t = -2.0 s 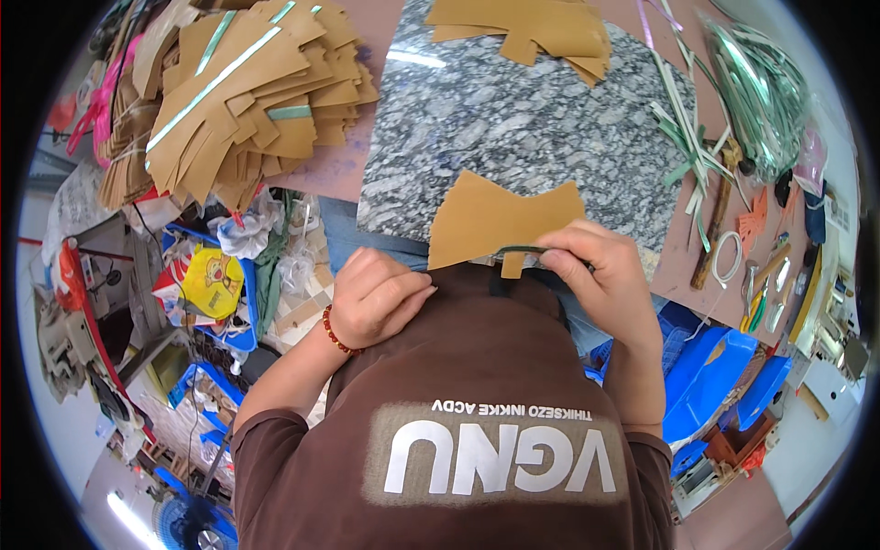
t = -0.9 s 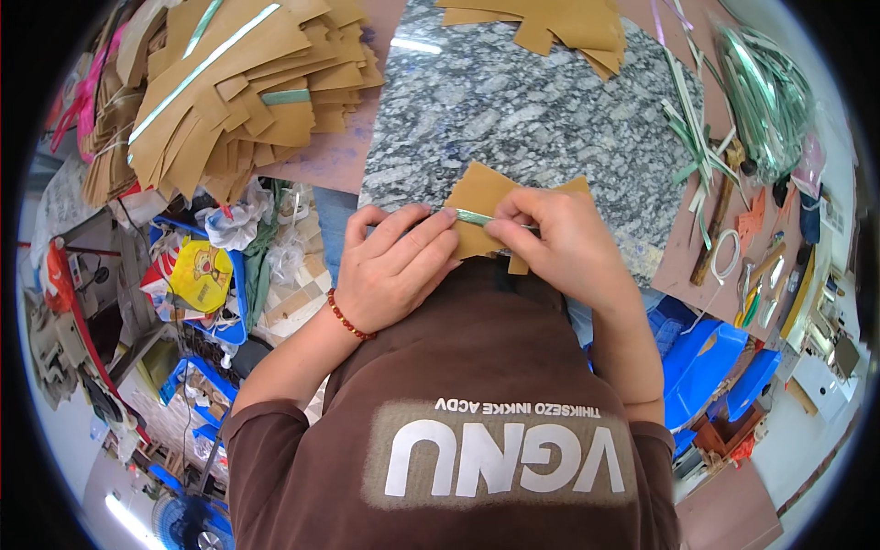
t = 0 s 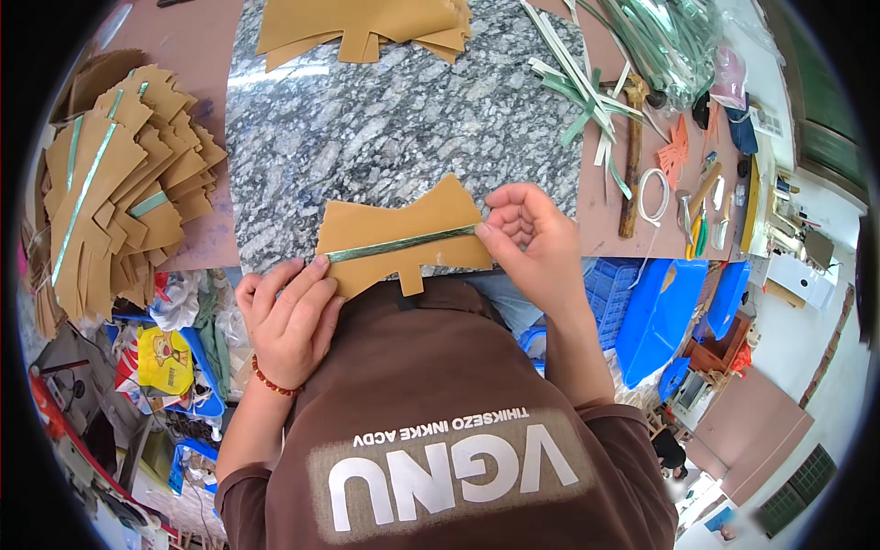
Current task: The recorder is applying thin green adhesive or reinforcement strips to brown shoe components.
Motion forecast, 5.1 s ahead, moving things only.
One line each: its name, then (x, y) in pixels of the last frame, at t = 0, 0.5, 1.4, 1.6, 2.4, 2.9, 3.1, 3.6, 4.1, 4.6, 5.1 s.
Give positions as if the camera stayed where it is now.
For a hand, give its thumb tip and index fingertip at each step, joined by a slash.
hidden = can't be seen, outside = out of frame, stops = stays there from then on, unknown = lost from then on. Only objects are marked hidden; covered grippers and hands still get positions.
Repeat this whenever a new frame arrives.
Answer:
thin shiny green strip: (403, 243) (407, 240) (439, 237) (439, 237) (415, 241) (408, 240) (414, 239) (410, 239) (411, 238) (418, 235) (229, 198)
left hand: (328, 296)/(325, 282) (330, 295)/(329, 280) (409, 317)/(407, 226) (373, 300)/(367, 227) (378, 249)/(389, 206) (378, 250)/(389, 219) (383, 249)/(396, 222) (381, 244)/(396, 214) (391, 229)/(389, 215) (395, 231)/(397, 217) (399, 288)/(397, 280)
right hand: (483, 229)/(489, 205) (477, 226)/(490, 201) (498, 222)/(504, 208) (482, 248)/(482, 236) (472, 218)/(473, 196) (437, 217)/(431, 198) (434, 213)/(427, 191) (446, 225)/(432, 201) (445, 220)/(434, 199) (427, 253)/(437, 215) (465, 278)/(442, 214)

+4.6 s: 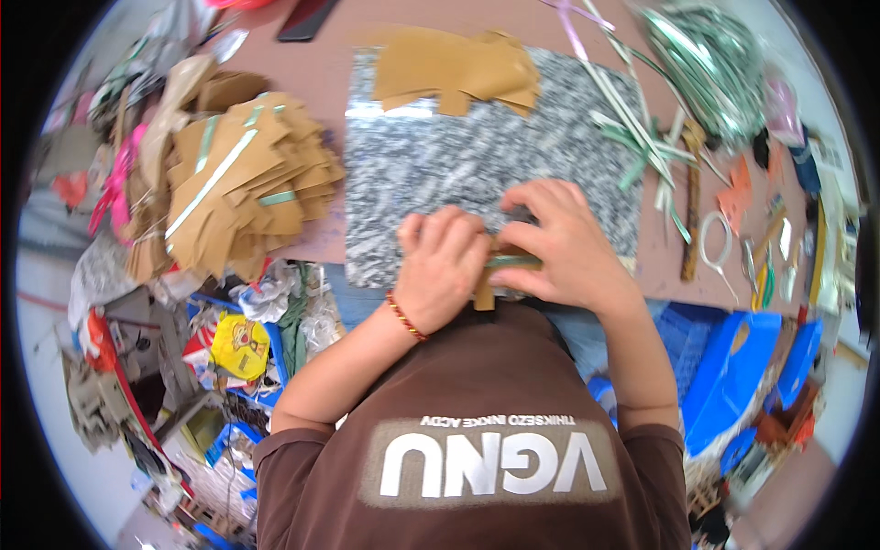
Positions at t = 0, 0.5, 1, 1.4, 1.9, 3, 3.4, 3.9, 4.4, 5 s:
brown bow-shaped shoe piece: (492, 261) (484, 262) (218, 169) stops
thin shiny green strip: (498, 261) (348, 208) (220, 169) stops
brown bow-shaped shoe piece: hidden (529, 267) (487, 262) (479, 262) (488, 245) stops
thin shiny green strip: hidden hidden hidden hidden (619, 120) (526, 239) (482, 253) (478, 246) (486, 243) (487, 242)
left hand: (480, 257)/(482, 245) (476, 301)/(475, 293) (190, 155)/(179, 142) (455, 251)/(462, 217) (493, 220)/(506, 179) (385, 267)/(385, 260) (418, 280)/(415, 272) (419, 282)/(425, 268) (402, 281)/(423, 261) unknown
right hand: (504, 276)/(514, 245) (534, 302)/(519, 246) (542, 302)/(522, 250) (578, 257)/(583, 201) (629, 124)/(630, 124) (536, 245)/(535, 235) (488, 252)/(493, 255) (488, 246)/(496, 249) (552, 240)/(557, 239) (555, 237)/(559, 227)

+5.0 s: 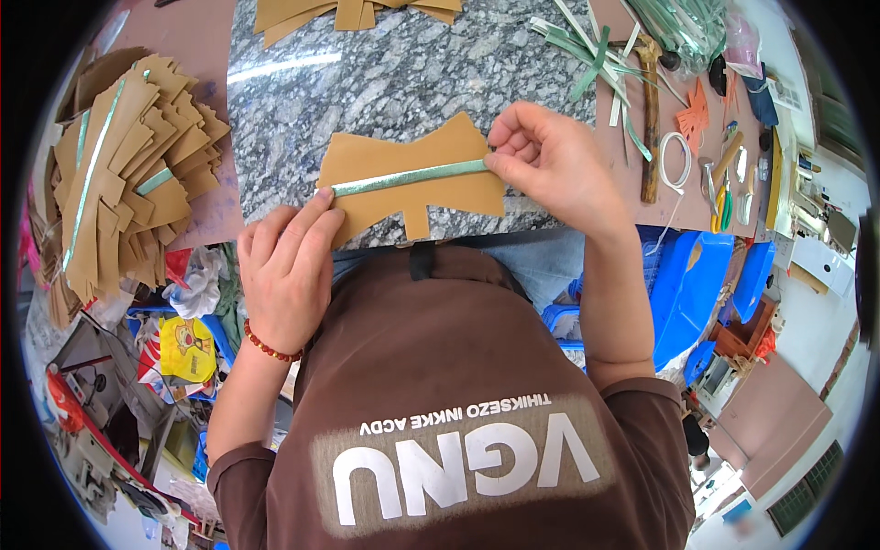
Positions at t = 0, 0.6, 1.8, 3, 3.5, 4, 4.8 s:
brown bow-shaped shoe piece: (411, 177) (411, 177) (360, 182) (81, 178) stops
thin shiny green strip: (410, 176) (414, 176) (362, 179) (80, 178) stops
brown bow-shaped shoe piece: outside outside outside outside outside outside (414, 158)
right hand: (493, 159)/(497, 147) (546, 162)/(560, 151) (533, 156)/(533, 146) (423, 72)/(447, 19) (403, 72)/(431, 23) (411, 45)/(436, 28) (583, 87)/(578, 69)

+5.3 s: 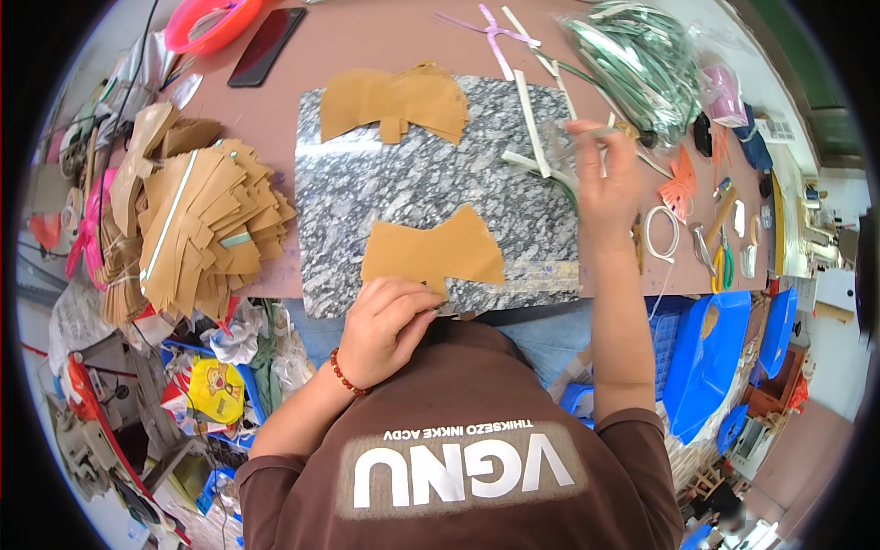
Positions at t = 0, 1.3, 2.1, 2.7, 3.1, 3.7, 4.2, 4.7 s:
thin shiny green strip: (560, 148) (512, 269) (390, 267) (422, 260) (427, 251) (427, 254) (435, 253) (435, 253)
left hand: (426, 314)/(432, 302) (334, 222)/(337, 201) (381, 301)/(374, 290) (375, 303)/(376, 287) (366, 296)/(369, 285) (358, 296)/(364, 283) (400, 282)/(413, 268) (431, 268)/(473, 244)
right hand: (575, 135)/(576, 135) (521, 271)/(499, 258) (395, 265)/(409, 266) (477, 249)/(484, 243) (493, 231)/(496, 221) (495, 237)/(500, 225) (538, 243)/(546, 238) (523, 239)/(531, 236)

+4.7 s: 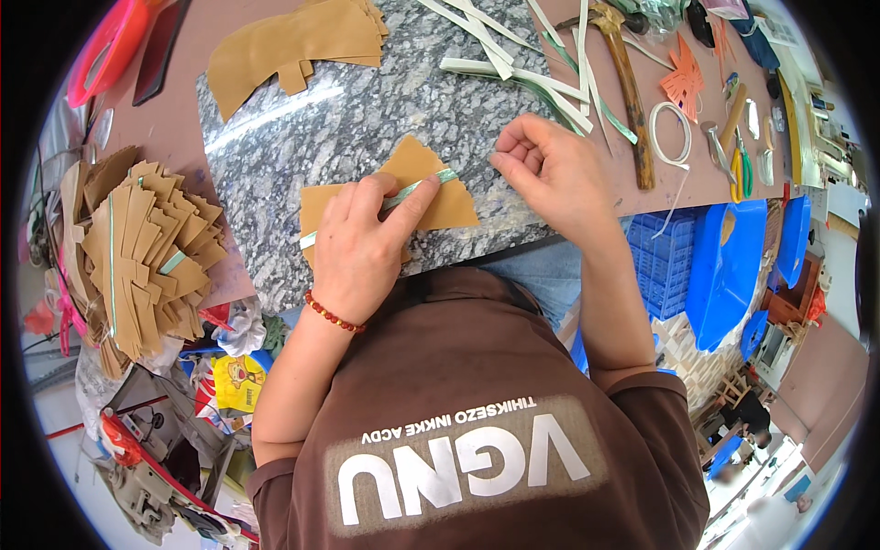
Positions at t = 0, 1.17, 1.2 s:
thin shiny green strip: (388, 203) (373, 192) (365, 204)
left hand: (389, 220)/(432, 180) (340, 168)/(341, 160) (305, 166)/(308, 160)
right hand: (497, 161)/(507, 155) (463, 228)/(452, 203) (464, 227)/(452, 202)

